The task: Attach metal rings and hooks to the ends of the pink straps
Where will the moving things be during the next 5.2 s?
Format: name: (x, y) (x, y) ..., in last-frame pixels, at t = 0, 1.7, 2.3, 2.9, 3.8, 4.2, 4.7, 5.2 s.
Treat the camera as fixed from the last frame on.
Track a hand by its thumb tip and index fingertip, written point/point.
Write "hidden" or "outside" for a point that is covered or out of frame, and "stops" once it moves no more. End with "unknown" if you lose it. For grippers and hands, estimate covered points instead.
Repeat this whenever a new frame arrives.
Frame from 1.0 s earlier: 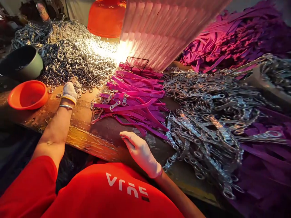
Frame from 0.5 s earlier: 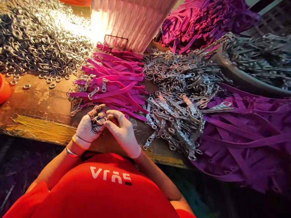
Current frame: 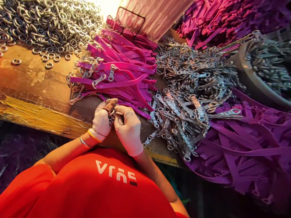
bunch of metal rings: (111, 115) hidden (97, 123) (100, 121) (109, 130) (112, 129) (117, 125) (123, 121)
metal ring: hidden hidden (104, 112) (119, 112) (121, 127) (138, 128) (158, 129) (139, 127)
right hand: (119, 115)/(114, 109) (99, 100)/(95, 93) (106, 114)/(103, 108) (120, 111)/(121, 106) (125, 125)/(122, 123) (123, 129)/(126, 136) (158, 131)/(153, 126) (142, 129)/(136, 122)

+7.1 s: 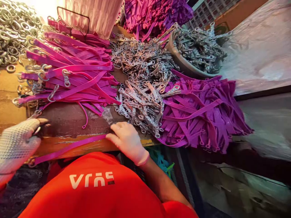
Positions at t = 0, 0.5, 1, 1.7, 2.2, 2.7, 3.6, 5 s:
pink strap with clasp: (70, 147) (48, 149) stops
metal ring: hidden hidden hidden (89, 132) (100, 125) (105, 119) (95, 129) (102, 133)
pink strap with clasp: hidden hidden hidden hidden hidden hidden (72, 121) (73, 135)
left hand: (47, 135)/(54, 127) (102, 138)/(103, 139) (99, 142)/(95, 145) (92, 135)/(88, 140) (100, 89)/(97, 94) (110, 75)/(109, 77) (93, 132)/(92, 134) (42, 136)/(51, 124)
right hand: (109, 133)/(115, 130) (127, 92)/(125, 92) (91, 136)/(84, 136) (93, 133)/(90, 134) (100, 126)/(98, 130) (105, 126)/(100, 120) (97, 131)/(93, 130) (108, 131)/(114, 126)

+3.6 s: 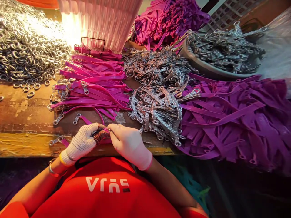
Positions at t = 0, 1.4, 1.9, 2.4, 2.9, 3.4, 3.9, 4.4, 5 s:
bunch of metal rings: hidden hidden (99, 144) (95, 143) (99, 142) (99, 144) hidden hidden (106, 138)
metal ring: (109, 130) (116, 135) hidden hidden hidden hidden hidden hidden hidden
pink strap with clasp: (89, 122) (89, 135) (77, 134) stops
metal ring: hidden hidden hidden hidden (102, 127) (111, 130) (142, 122) (132, 123) (118, 127)
pink strap with clasp: hidden hidden hidden hidden hidden hidden (108, 90) (108, 90) (104, 105)
left hand: (108, 132)/(107, 134) (67, 132)/(73, 123) (106, 129)/(113, 128) (104, 128)/(107, 127) (102, 123)/(104, 127) (112, 129)/(108, 134) (126, 113)/(129, 112) unknown
right hand: (111, 132)/(107, 130) (122, 133)/(128, 129) (142, 113)/(142, 113) (105, 131)/(98, 127) (105, 128)/(102, 124) (113, 130)/(115, 136) (141, 123)/(135, 127) (134, 124)/(128, 120) (122, 128)/(118, 126)

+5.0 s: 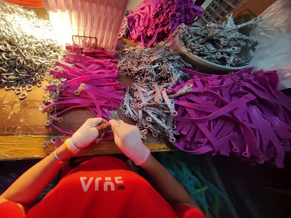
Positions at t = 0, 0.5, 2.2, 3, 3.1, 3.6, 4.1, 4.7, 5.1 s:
bunch of metal rings: (99, 137) hidden hidden (97, 151) (96, 150) (84, 146) hidden hidden hidden
metal ring: (110, 125) (109, 126) (109, 131) hidden hidden hidden hidden hidden hidden
pink strap with clasp: (96, 104) (97, 105) (84, 134) (70, 136) (70, 136) (70, 136) (70, 136) hidden hidden
metal ring: hidden hidden hidden hidden hidden (94, 129) (94, 130) (109, 123) (106, 127)
left hand: (107, 127)/(107, 130) (109, 128)/(104, 134) (60, 135)/(68, 122) (106, 140)/(107, 137) (104, 142)/(105, 139) (90, 129)/(96, 131) (96, 134)/(93, 140) (94, 111)/(102, 107) (99, 110)/(101, 109)
right hand: (114, 127)/(111, 125) (111, 126)/(111, 125) (116, 131)/(124, 126) (96, 140)/(90, 135) (96, 137)/(90, 134) (96, 127)/(99, 121) (97, 132)/(93, 128) (110, 126)/(108, 129) (108, 129)/(105, 126)

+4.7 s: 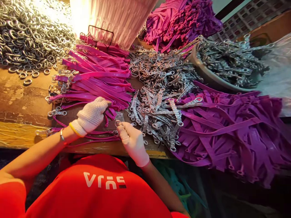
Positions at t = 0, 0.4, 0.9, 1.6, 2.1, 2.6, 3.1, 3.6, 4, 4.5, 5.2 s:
bunch of metal rings: hidden hidden hidden hidden (94, 136) (93, 144) (95, 151) (99, 149) (102, 148) (102, 140) hidden
metal ring: (118, 124) (114, 128) (106, 127) (109, 135) (116, 138) hidden hidden hidden hidden hidden hidden
pink strap with clasp: hidden (82, 100) (74, 122) (77, 126) stops
metal ring: hidden hidden hidden hidden hidden hidden hidden (112, 139) (112, 135) (112, 131) (123, 126)
left hand: (102, 109)/(111, 105) (106, 109)/(108, 107) (105, 127)/(105, 130) (109, 136)/(108, 142) (102, 120)/(105, 123) (105, 132)/(108, 126) (108, 139)/(108, 143) (112, 138)/(110, 146) (111, 136)/(107, 141) (114, 129)/(108, 136) (113, 115)/(116, 115)
right hand: (118, 127)/(115, 130) (115, 130)/(112, 126) (108, 129)/(106, 126) (110, 139)/(112, 137) (135, 114)/(134, 113) (129, 109)/(128, 107) (114, 128)/(108, 124) (114, 139)/(113, 141) (113, 137)/(112, 143) (113, 134)/(114, 137) (125, 129)/(121, 122)

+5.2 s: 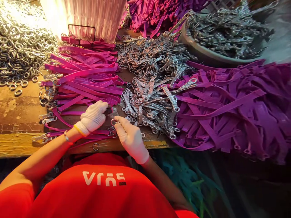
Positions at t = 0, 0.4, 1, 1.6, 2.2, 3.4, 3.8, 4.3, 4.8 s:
metal ring: (114, 122) (105, 127) (107, 134) (118, 129) hidden hidden hidden hidden hidden
pink strap with clasp: hidden (72, 123) (75, 125) (94, 131) (84, 128) hidden hidden hidden hidden
metal ring: hidden hidden hidden hidden hidden (119, 115) (115, 114) (100, 123) (105, 130)
pink strap with clasp: hidden hidden hidden hidden hidden hidden (77, 93) (71, 118) (76, 122)
left hand: (104, 113)/(108, 112) (102, 127)/(101, 132) (100, 137)/(103, 140) (93, 126)/(96, 123) (89, 154)/(97, 148) (106, 112)/(109, 114) (97, 106)/(101, 106) (98, 119)/(94, 131) (99, 134)/(100, 138)
right hand: (116, 124)/(112, 119) (107, 127)/(106, 127) (107, 136)/(109, 132) (128, 122)/(131, 120) (133, 116)/(128, 115) (121, 118)/(118, 117) (117, 116)/(113, 111) (105, 126)/(101, 123) (103, 135)/(101, 121)

